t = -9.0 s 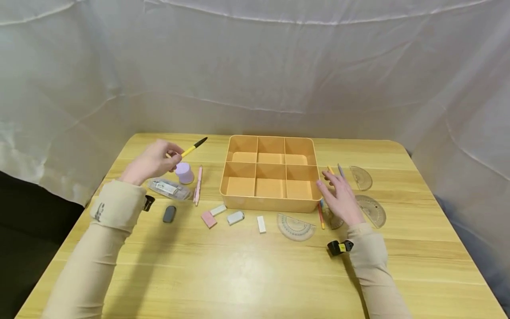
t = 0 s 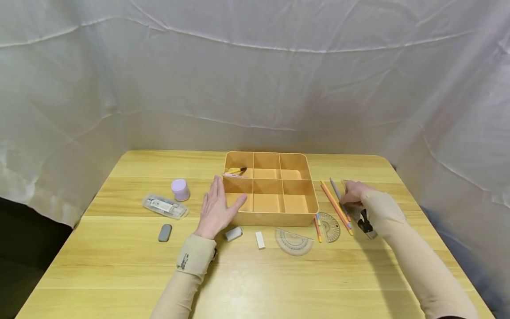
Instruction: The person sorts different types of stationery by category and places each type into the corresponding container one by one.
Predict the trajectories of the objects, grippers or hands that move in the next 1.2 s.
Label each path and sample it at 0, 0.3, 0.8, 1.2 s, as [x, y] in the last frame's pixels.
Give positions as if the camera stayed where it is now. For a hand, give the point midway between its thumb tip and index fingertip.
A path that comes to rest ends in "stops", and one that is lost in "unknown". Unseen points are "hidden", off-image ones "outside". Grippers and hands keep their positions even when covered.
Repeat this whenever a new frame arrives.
purple pencil: [340, 198] [340, 199] [342, 188] [336, 164]
right hand: [348, 201] [345, 202] [345, 193] [338, 175]

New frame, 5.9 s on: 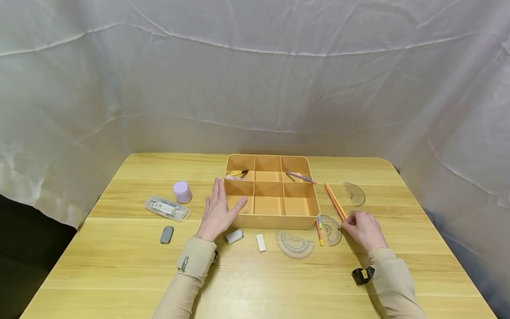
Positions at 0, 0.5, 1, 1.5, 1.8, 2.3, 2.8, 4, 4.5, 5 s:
coral pink pencil: [338, 207] [338, 194] [327, 183] [310, 182] [308, 181] [306, 180] [301, 178] stops
right hand: [347, 225] [346, 210] [339, 192] [321, 189] [317, 186] [313, 184] [324, 187] [341, 212] [340, 216] [342, 217]

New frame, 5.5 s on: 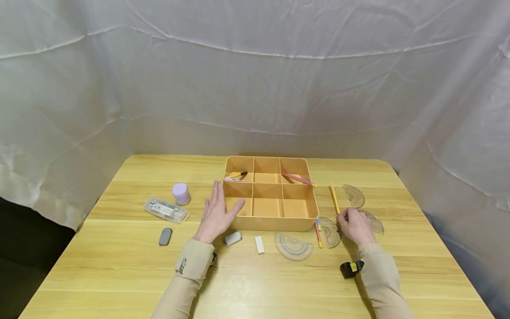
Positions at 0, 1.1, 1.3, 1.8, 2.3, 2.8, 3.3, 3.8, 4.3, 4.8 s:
yellow pencil: [337, 207] [337, 191] [337, 186] [331, 182] [320, 181] [312, 183] [305, 182] [303, 182] [300, 181] [298, 181]
right hand: [342, 218] [343, 203] [344, 199] [342, 191] [332, 188] [324, 187] [317, 185] [311, 186] [310, 185] [331, 201]

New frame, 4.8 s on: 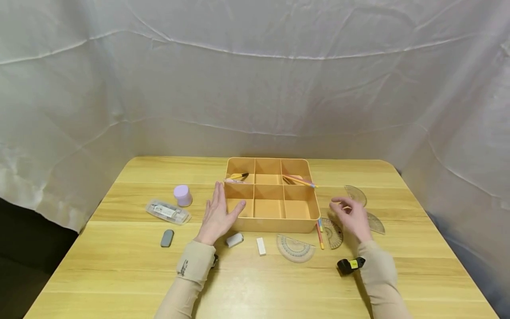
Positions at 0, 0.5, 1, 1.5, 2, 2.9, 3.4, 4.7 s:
blue pencil: [320, 226] [320, 226] [321, 225] [321, 224] [320, 224] [320, 209] [324, 206] [335, 172]
right hand: [332, 202] [325, 214] [322, 215] [323, 216] [323, 218] [327, 219] [329, 217] [332, 186]

